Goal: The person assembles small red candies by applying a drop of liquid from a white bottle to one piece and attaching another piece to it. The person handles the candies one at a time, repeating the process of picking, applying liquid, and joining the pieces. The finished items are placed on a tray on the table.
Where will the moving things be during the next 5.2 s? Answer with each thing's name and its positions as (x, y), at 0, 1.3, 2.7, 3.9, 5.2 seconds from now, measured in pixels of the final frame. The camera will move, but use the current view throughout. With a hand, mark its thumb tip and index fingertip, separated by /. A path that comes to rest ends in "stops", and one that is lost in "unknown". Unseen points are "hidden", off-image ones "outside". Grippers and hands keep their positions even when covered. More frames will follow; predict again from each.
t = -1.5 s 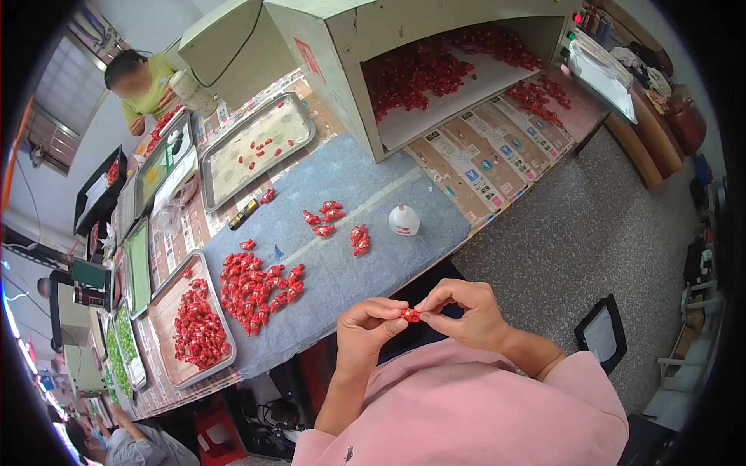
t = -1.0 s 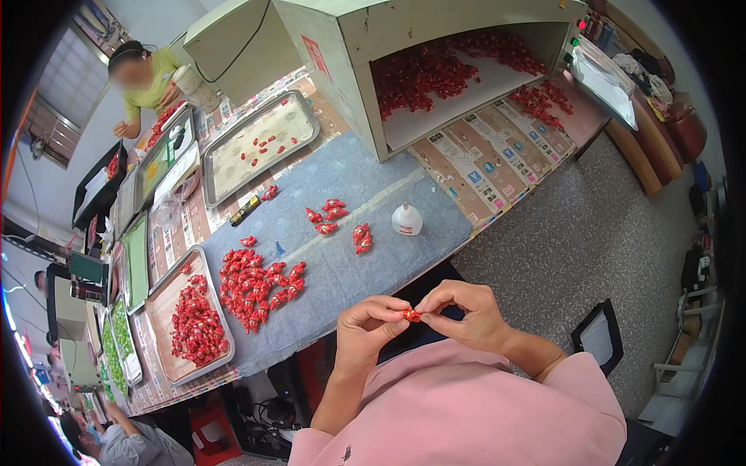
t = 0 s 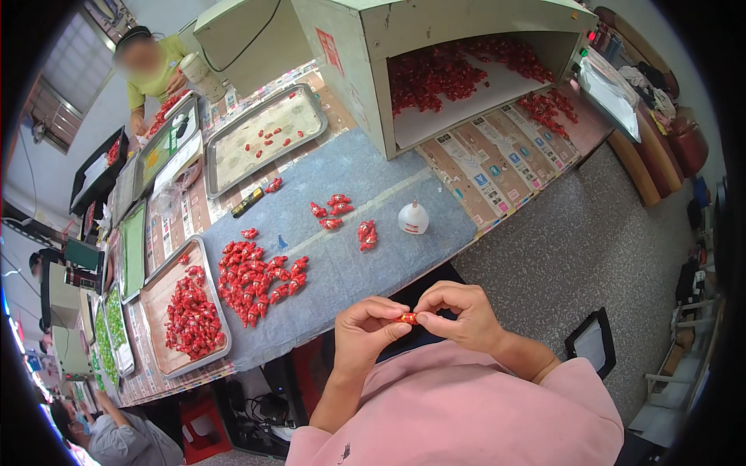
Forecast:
white squeeze bottle: (413, 218) (413, 218) (413, 218) (440, 285) (446, 293)
red candy with gold markings: (407, 318) (319, 281) (297, 277) stops
red candy with gold markings: (368, 242) (368, 242) hidden (373, 296) (381, 289)
left hand: (407, 328)/(398, 315) (324, 290)/(313, 283) (369, 272)/(371, 261) (374, 300)/(369, 280) (383, 298)/(376, 282)
right hand: (420, 318)/(420, 311) (426, 298)/(421, 290) (427, 233)/(436, 201) (424, 302)/(436, 261) (428, 309)/(443, 280)

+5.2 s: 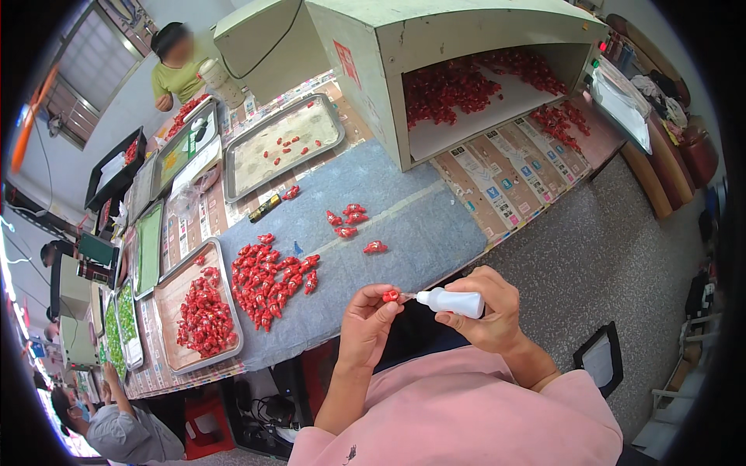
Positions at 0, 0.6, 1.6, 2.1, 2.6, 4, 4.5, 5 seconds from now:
white squeeze bottle: (453, 303) (458, 308) (455, 309) (455, 306) (461, 291) (418, 232) stops
red candy with gold markings: (392, 297) (394, 298) (394, 298) (394, 298) (392, 296) (375, 303) (376, 305) (404, 301)
left hand: (393, 305)/(387, 290) (396, 308)/(389, 291) (396, 308)/(389, 291) (397, 307)/(393, 291) (392, 306)/(387, 289) (374, 310)/(371, 294) (374, 313)/(370, 297) (404, 311)/(401, 294)
right hand: (436, 317)/(451, 290) (443, 321)/(453, 295) (440, 324)/(451, 298) (441, 320)/(451, 294) (443, 306)/(461, 281) (440, 124)/(433, 118) (453, 136)/(449, 132) (464, 259)/(455, 251)

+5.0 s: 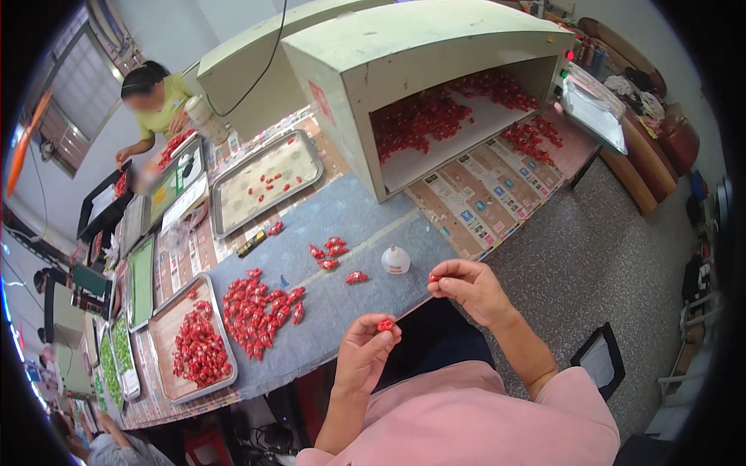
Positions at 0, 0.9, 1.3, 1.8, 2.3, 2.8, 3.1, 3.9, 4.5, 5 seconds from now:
red candy with gold markings: (386, 325) (399, 332) (405, 333) (407, 337) (408, 339) (401, 341) (393, 338) (400, 339) (389, 335) (389, 337)
tiny red candy piece: (434, 278) (408, 330) (411, 331) (413, 337) (413, 339) (407, 342) hidden hidden hidden hidden
left hand: (387, 334)/(383, 319) (405, 339)/(394, 329) (406, 338)/(399, 333) (405, 342)/(403, 340) (409, 344)/(403, 343) (405, 346)/(396, 346) (395, 346)/(387, 334) (392, 341)/(394, 333) (391, 339)/(392, 327) (395, 345)/(389, 330)
right hand: (442, 282)/(433, 275) (416, 334)/(415, 330) (418, 335)/(417, 331) (419, 345)/(419, 338) (418, 346)/(418, 339) (411, 351)/(411, 340) (411, 347)/(410, 334) (412, 334)/(406, 325) (410, 333)/(410, 329) (409, 338)/(409, 334)

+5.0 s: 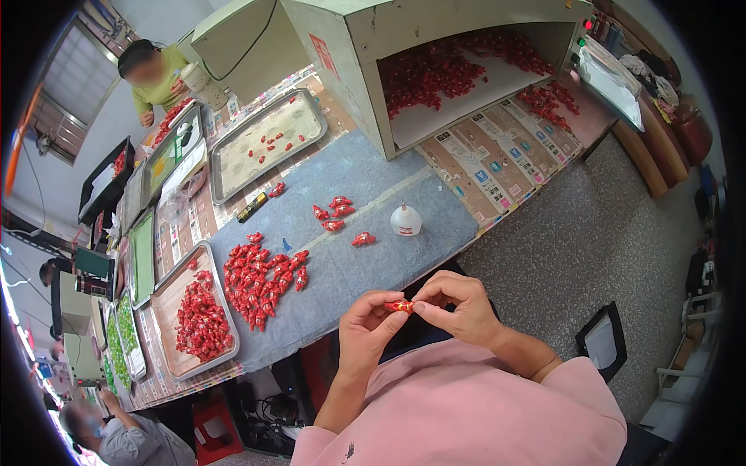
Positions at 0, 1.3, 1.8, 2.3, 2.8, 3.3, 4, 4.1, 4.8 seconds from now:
white squeeze bottle: (406, 220) (406, 220) (406, 220) (406, 220) (406, 220) (409, 220) (440, 283) stops
red candy with gold markings: (399, 306) (401, 313) (399, 313) (313, 295) stops
red candy with gold markings: (364, 239) (364, 239) (364, 239) (364, 239) (364, 239) (365, 260) (378, 277) stops
left hand: (404, 314)/(398, 297) (402, 320)/(401, 304) (402, 320)/(399, 304) (315, 302)/(305, 292) (357, 256)/(352, 242) (368, 269)/(366, 254) (380, 286)/(378, 268) stops
right hand: (419, 307)/(419, 302) (424, 319)/(418, 308) (423, 316)/(417, 305) (430, 301)/(424, 293) (436, 265)/(433, 250) (405, 235)/(405, 202) (424, 299)/(437, 271) stops

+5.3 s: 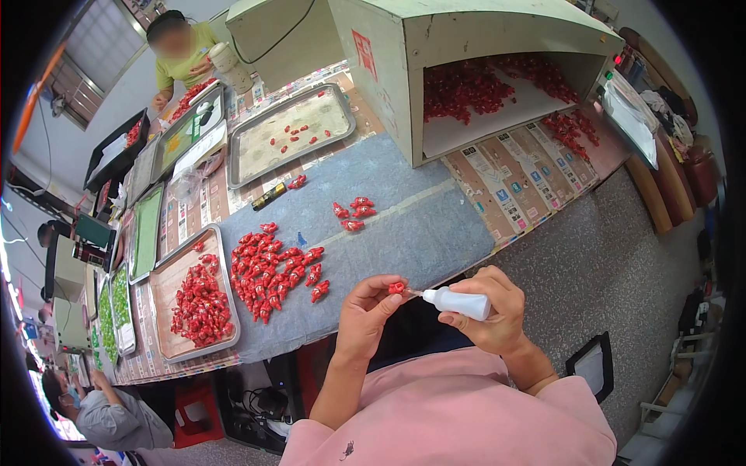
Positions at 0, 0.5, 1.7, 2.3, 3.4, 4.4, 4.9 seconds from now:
white squeeze bottle: (459, 303) (458, 303) (455, 259) (426, 222) stops
red candy with gold markings: (396, 288) (397, 286) (394, 288) (388, 294) (406, 296) (415, 304) (419, 310)
tiny red candy piece: hidden hidden hidden hidden (450, 254) (425, 303) (427, 309)
left hand: (398, 297)/(396, 279) (397, 296)/(397, 279) (394, 298)/(391, 280) (376, 299)/(381, 285) (399, 304)/(400, 288) (414, 315)/(410, 299) (414, 318)/(410, 307)
right hand: (442, 317)/(455, 290) (439, 317)/(454, 289) (442, 268)/(457, 250) (452, 215)/(453, 185) (456, 263)/(452, 251) (434, 305)/(433, 298) (436, 312)/(435, 305)

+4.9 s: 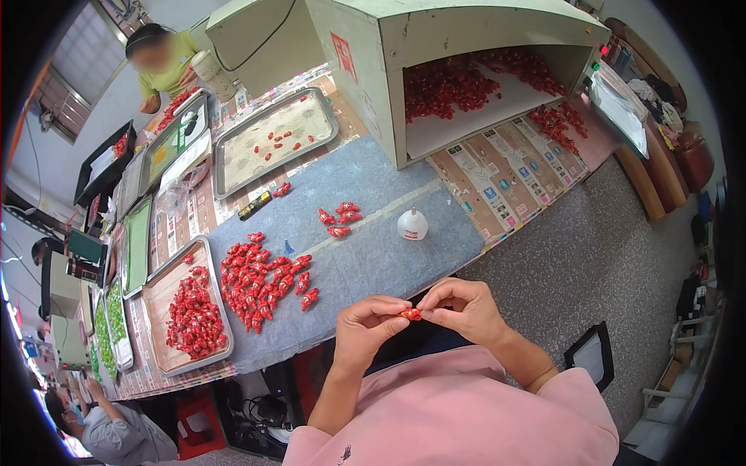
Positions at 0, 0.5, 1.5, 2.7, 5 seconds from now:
white squeeze bottle: (413, 225) (413, 225) (413, 225) (413, 225) (454, 282)
red candy with gold markings: (338, 231) (338, 231) (338, 231) (338, 231) (382, 291)
left hand: (406, 323)/(401, 311) (406, 328)/(402, 316) (407, 330)/(401, 318) (400, 330)/(392, 316) (383, 301)/(380, 282)
right hand: (427, 315)/(426, 308) (428, 323)/(425, 316) (424, 322)/(422, 313) (415, 323)/(412, 317) (437, 299)/(448, 260)

